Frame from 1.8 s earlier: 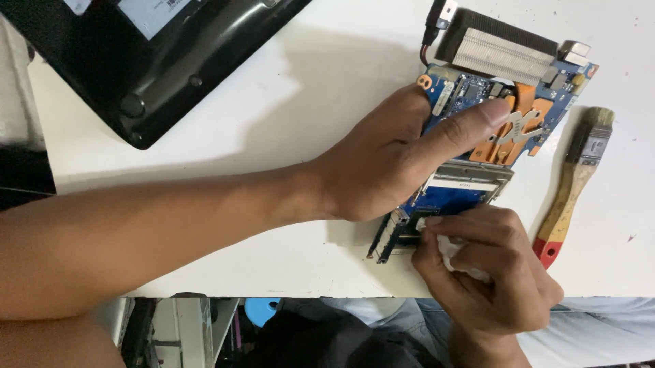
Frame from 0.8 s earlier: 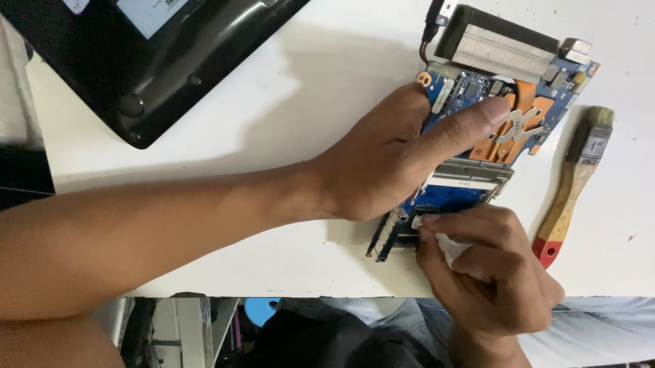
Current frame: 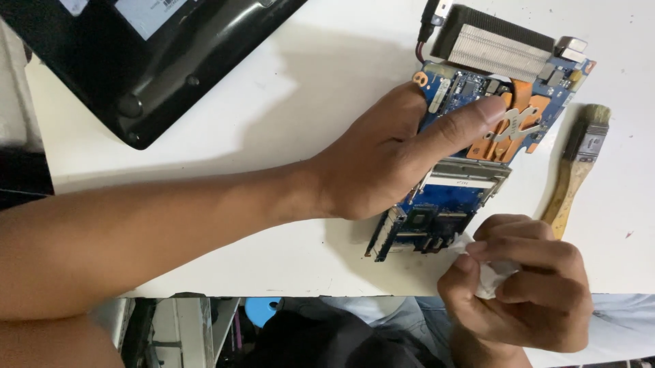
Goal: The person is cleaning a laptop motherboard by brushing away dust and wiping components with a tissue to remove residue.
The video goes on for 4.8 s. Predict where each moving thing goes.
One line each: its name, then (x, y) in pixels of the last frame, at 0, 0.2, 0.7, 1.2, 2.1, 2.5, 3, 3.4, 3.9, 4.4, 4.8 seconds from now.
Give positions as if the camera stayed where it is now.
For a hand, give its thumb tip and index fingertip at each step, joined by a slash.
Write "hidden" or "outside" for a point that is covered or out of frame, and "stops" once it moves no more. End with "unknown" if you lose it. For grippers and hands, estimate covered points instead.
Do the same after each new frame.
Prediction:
blue laptop motherboard: (477, 146) (480, 149) (466, 169) (465, 173) (462, 144) (461, 135) (459, 130) (470, 132) stops
small crumpled white tissue: (485, 274) (492, 276) outside hidden hidden hidden hidden hidden hidden hidden hidden
wooden paintbrush with red tip: (570, 181) (570, 181) (570, 181) (570, 181) outside outside (581, 304) (536, 292) (563, 274) (528, 279) (547, 263)
left hand: (480, 130)/(496, 136) (496, 121)/(406, 159) (500, 116)/(520, 109) (488, 117)/(431, 155) (485, 108)/(503, 88) (485, 105)/(496, 70) (467, 106)/(471, 92) (477, 115)/(472, 118) (474, 114)/(482, 101) (476, 112)/(478, 113) (476, 112)/(489, 102)
right hand: (459, 244)/(506, 290) (465, 252)/(508, 297) outside unknown

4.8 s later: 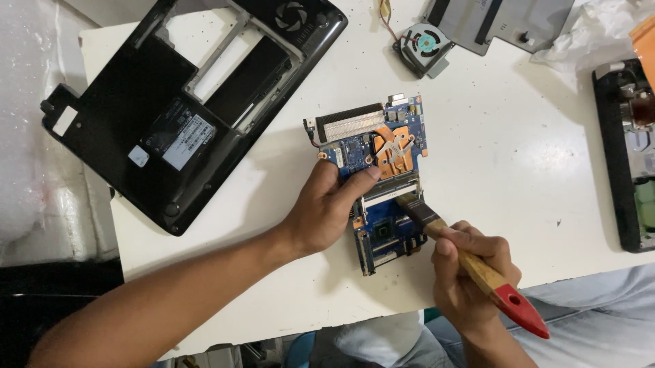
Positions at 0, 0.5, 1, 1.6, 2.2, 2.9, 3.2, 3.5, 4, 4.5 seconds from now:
blue laptop motherboard: (381, 180) (382, 180) (381, 179) (382, 180) (380, 179) (379, 189) (385, 191) (385, 192) (387, 203) (389, 202)
wooden paintbrush with red tip: (467, 260) (443, 277) (466, 264) (481, 271) (521, 277) (511, 275) (501, 270) (506, 268) (516, 272) (526, 266)
left hand: (377, 169)/(392, 159) (378, 172)/(366, 192) (376, 173)/(387, 177) (375, 174)/(376, 189) (374, 170)/(361, 187) (368, 165)/(374, 154) (378, 170)/(370, 188) (379, 170)/(389, 182) (367, 196)/(385, 174) (376, 196)/(391, 183)
right hand: (442, 243)/(450, 243) (422, 279)/(429, 265) (440, 248)/(453, 244) (460, 254)/(467, 255) (495, 251)/(493, 265) (480, 268)/(479, 266) (471, 258)/(482, 259) (475, 253)/(483, 253) (488, 256)/(500, 259) (499, 242)/(514, 251)

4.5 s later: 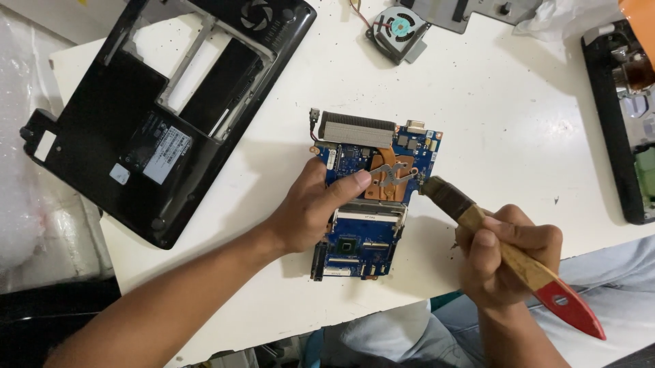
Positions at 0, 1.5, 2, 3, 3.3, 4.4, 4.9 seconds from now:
blue laptop motherboard: (372, 194) (375, 202) (376, 205) (374, 209) (374, 205) (375, 212) (376, 212)
wooden paintbrush with red tip: (508, 251) (506, 249) (534, 245) (503, 246) (501, 255) (502, 238) (539, 231)
left hand: (359, 190)/(373, 175) (375, 198)/(371, 194) (375, 201)/(372, 205) (380, 206)/(365, 208) (376, 204)/(325, 203) (371, 215)/(325, 211) (363, 213)/(332, 211)
right hand: (485, 227)/(501, 234) (487, 227)/(503, 229) (520, 225)/(534, 231) (486, 235)/(509, 235) (482, 232)/(498, 242) (483, 240)/(498, 225) (525, 207)/(536, 219)

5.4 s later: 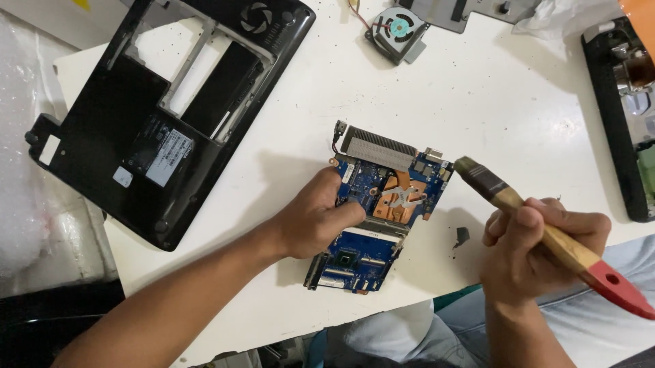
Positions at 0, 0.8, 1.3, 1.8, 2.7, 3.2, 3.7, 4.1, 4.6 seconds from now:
wooden paintbrush with red tip: (550, 235) (539, 235) (508, 235) (518, 236) (540, 261) (525, 258) (532, 254) (548, 260) (527, 264)
left hand: (364, 212)/(334, 213) (364, 214)/(333, 212) (367, 220)/(325, 213) (365, 218)/(330, 204) (366, 215)/(327, 207) (371, 209)/(340, 213) (370, 205)/(356, 201) (367, 204)/(342, 200) (366, 203)/(338, 197)
right hand: (531, 208)/(544, 219) (529, 233)/(544, 221) (481, 230)/(501, 215) (502, 227)/(510, 218) (518, 231)/(528, 244) (502, 236)/(512, 244) (509, 220)/(518, 233) (537, 230)/(545, 244) (505, 242)/(516, 250)

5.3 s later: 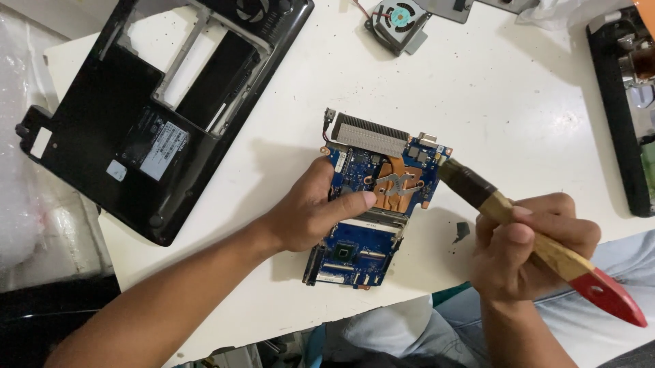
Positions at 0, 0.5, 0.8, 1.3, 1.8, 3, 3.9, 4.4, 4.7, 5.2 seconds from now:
blue laptop motherboard: (374, 200) (369, 198) (371, 197) (371, 200) (367, 190) (364, 189) (367, 184) (366, 180) (365, 163) (380, 152)
wooden paintbrush with red tip: (537, 240) (504, 245) (507, 240) (511, 243) (532, 260) (499, 259) (517, 246) (505, 256) (497, 254) (507, 230)
left hand: (367, 197)/(365, 182) (364, 193)/(354, 180) (371, 194)/(386, 167) (369, 197)/(363, 187) (360, 185)/(364, 160) (355, 179)/(334, 182) (354, 173)/(354, 169) (352, 171)/(368, 148) (340, 162)/(350, 142) (331, 159)/(361, 123)
right hand: (520, 224)/(525, 221) (484, 226)/(484, 228) (481, 221)/(489, 219) (495, 227)/(501, 227) (512, 235)/(521, 245) (475, 242)/(484, 246) (501, 236)/(508, 229) (480, 233)/(492, 242) (473, 236)/(481, 238) (481, 209)/(494, 213)

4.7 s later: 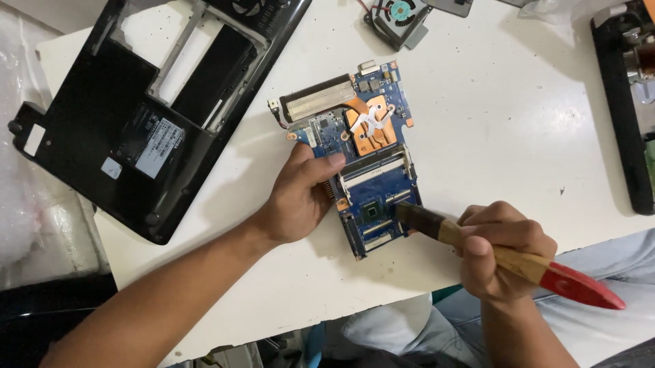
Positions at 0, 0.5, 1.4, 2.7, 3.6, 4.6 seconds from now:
blue laptop motherboard: (365, 160) (381, 150) (416, 180) (407, 155) stops
wooden paintbrush with red tip: (499, 254) (510, 230) (480, 235) (515, 238) (541, 233) (561, 229)
left hand: (340, 160)/(350, 140) (331, 158)/(362, 120) (361, 176)/(390, 147) (379, 201)/(378, 138) (378, 201)/(378, 133) (376, 199)/(378, 130)
right hand: (476, 236)/(483, 237) (484, 208)/(497, 212) (453, 226)/(463, 219) (495, 218)/(498, 223) (527, 203)/(527, 223) (560, 205)/(573, 225)

